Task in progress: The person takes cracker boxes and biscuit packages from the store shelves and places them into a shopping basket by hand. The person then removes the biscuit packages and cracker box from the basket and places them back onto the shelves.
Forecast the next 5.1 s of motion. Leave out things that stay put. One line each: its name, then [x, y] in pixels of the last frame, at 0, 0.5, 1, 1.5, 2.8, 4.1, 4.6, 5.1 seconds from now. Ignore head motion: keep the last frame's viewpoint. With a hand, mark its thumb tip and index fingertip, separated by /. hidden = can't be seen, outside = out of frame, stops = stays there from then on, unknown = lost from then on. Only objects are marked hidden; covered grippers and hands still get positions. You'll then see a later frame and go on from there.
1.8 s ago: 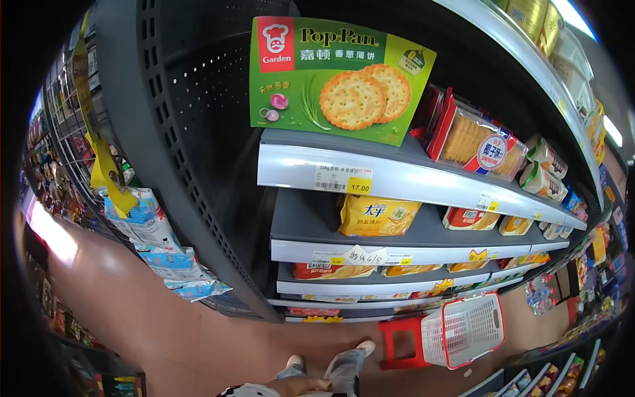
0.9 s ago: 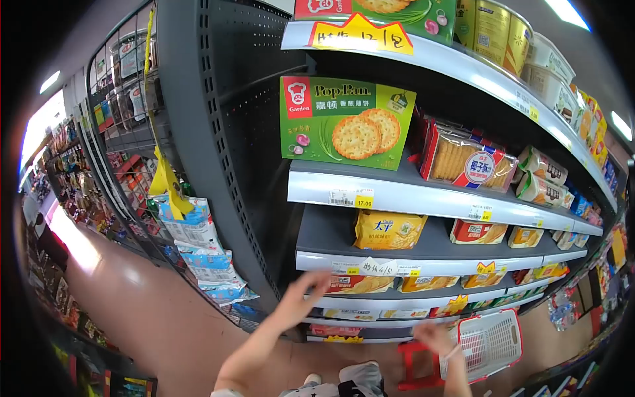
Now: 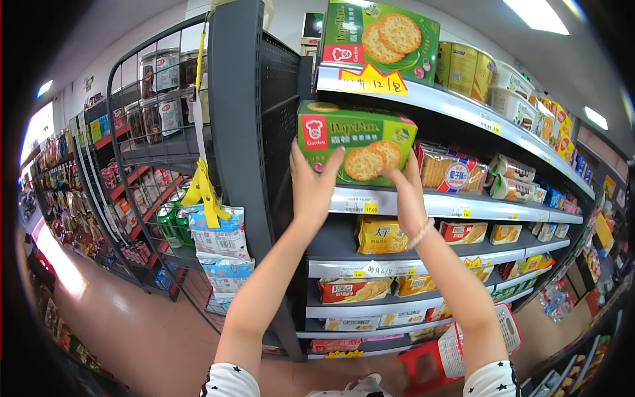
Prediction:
green Pop-Pan cracker box: [356, 146] [361, 200] [482, 310] [501, 335] [461, 344] stops
left hand: [341, 153]/[312, 138] [357, 235]/[321, 200] [487, 324]/[480, 294] [497, 328]/[487, 320] [483, 336]/[482, 340] [448, 168]/[408, 142] [452, 180]/[423, 151] [458, 171]/[432, 150]
right hand: [385, 170]/[399, 144] [403, 234]/[435, 203] [499, 323]/[510, 309] [509, 339]/[521, 341] [453, 370]/[465, 364] [473, 190]/[470, 158] [473, 182]/[475, 159] [477, 190]/[477, 165]

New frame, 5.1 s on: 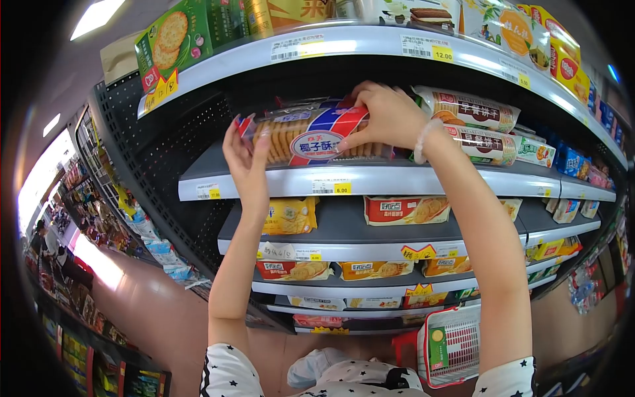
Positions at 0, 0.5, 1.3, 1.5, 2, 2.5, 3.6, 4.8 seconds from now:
clear red-and-blue coconut biscuit pack: [316, 139] [386, 267] [462, 341] [457, 341] [442, 348] [453, 342] stops
clear red-and-blue coconut biscuit pack: [308, 105] [308, 105] [308, 105] [308, 105] [308, 105] [308, 105] [322, 123] [437, 251]
left hand: [264, 137]/[239, 121] [320, 301]/[271, 261] [459, 327]/[452, 315] [458, 329]/[456, 319] [437, 343]/[443, 332] [429, 329]/[435, 324] [296, 112]/[271, 126] [368, 243]/[310, 207]
right hand: [347, 152]/[365, 112] [455, 277]/[459, 239] [463, 352]/[475, 352] [458, 351]/[466, 354] [446, 354]/[449, 359] [467, 344]/[472, 340] [357, 119]/[380, 91] [462, 282]/[521, 216]

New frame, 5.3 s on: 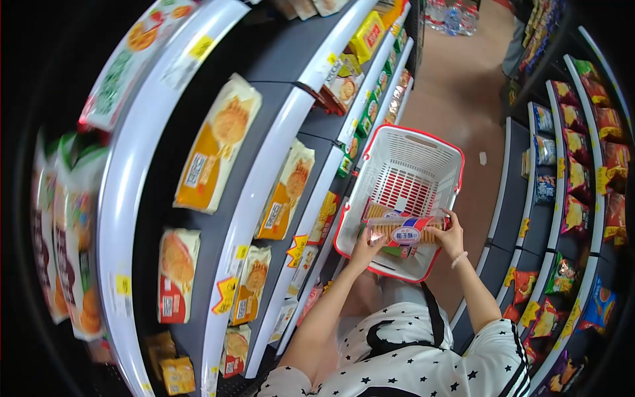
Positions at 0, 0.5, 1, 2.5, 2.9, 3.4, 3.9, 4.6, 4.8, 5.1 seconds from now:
clear red-and-blue coconut biscuit pack: [407, 232] [399, 196] stops
clear red-and-blue coconut biscuit pack: hidden hidden hidden [95, 363] [104, 383] outside [370, 236] [405, 177] [405, 175] [409, 179]
left hand: [385, 238]/[376, 229] [380, 258]/[379, 249] [377, 258]/[379, 250] [108, 380]/[105, 380] unknown
right hand: [428, 229]/[443, 209] [413, 191]/[425, 189] [413, 203]/[428, 196] [95, 341]/[71, 308] [100, 365]/[80, 331] outside [402, 239]/[391, 221] [410, 183]/[414, 170] [410, 183]/[418, 167] [396, 195]/[400, 178]

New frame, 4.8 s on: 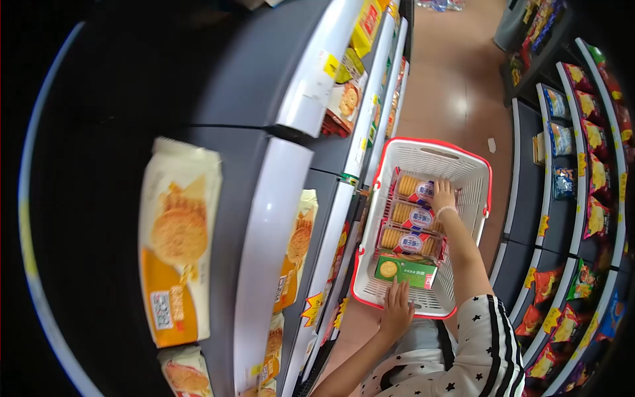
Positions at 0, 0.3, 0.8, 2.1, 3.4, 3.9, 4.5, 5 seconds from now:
white-and-green breakfast biscuit pack: hidden hidden hidden [377, 382] [391, 211] stops
left hand: [414, 304]/[405, 284] [396, 325]/[391, 308] outside outside [408, 266]/[407, 260] outside unknown
right hand: [428, 198]/[437, 178] [419, 225]/[423, 205] unknown

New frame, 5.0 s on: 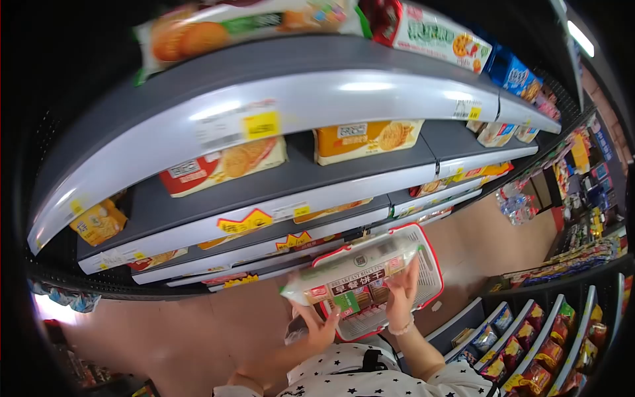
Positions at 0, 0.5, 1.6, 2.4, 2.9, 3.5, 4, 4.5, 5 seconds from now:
white-and-green breakfast biscuit pack: [352, 271] [379, 278] [373, 273] stops
white-and-green breakfast biscuit pack: [248, 28] [248, 28] [248, 28] [248, 17] [241, 15] [330, 183] [397, 292] [383, 288] [380, 288]
left hand: [330, 319]/[292, 292] [372, 285]/[365, 283] [351, 289]/[355, 272] [169, 28]/[131, 52] [175, 31]/[145, 67] [263, 365]/[116, 296] [388, 308]/[374, 295] [378, 293]/[373, 295] [367, 291]/[368, 294]
right hand: [389, 289]/[420, 250] [396, 274]/[405, 263] [400, 265]/[398, 254] outside [298, 0]/outside [501, 272]/[551, 185] [426, 287]/[432, 282] [395, 278]/[402, 271] [423, 274]/[426, 267]

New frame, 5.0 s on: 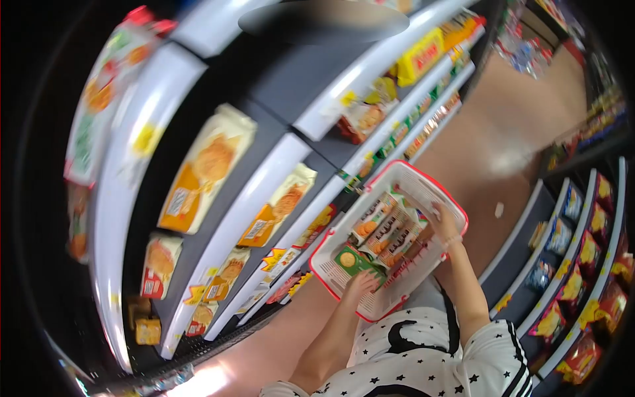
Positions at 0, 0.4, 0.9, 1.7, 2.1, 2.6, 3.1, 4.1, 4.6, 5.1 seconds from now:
white-and-green breakfast biscuit pack: [78, 223] [78, 223] [73, 230] [76, 234] [78, 342] [354, 269] [410, 254] [393, 279] stops
white-and-green breakfast biscuit pack: hidden hidden [78, 189] [78, 189] [78, 189] [78, 189] [78, 189] [78, 189] [79, 186] [89, 168]
left hand: [365, 271]/[373, 270] [239, 302]/[216, 293] [72, 267]/[62, 282] [81, 266]/[81, 255] [108, 347]/[89, 349] [348, 302]/[317, 284] [403, 276]/[395, 275] [275, 292]/[268, 280] [53, 233]/[56, 231] [79, 243]/[82, 240]
right hand: [431, 216]/[432, 206] [354, 255]/[347, 248] [70, 220]/[57, 182] [79, 229]/[78, 175] unknown

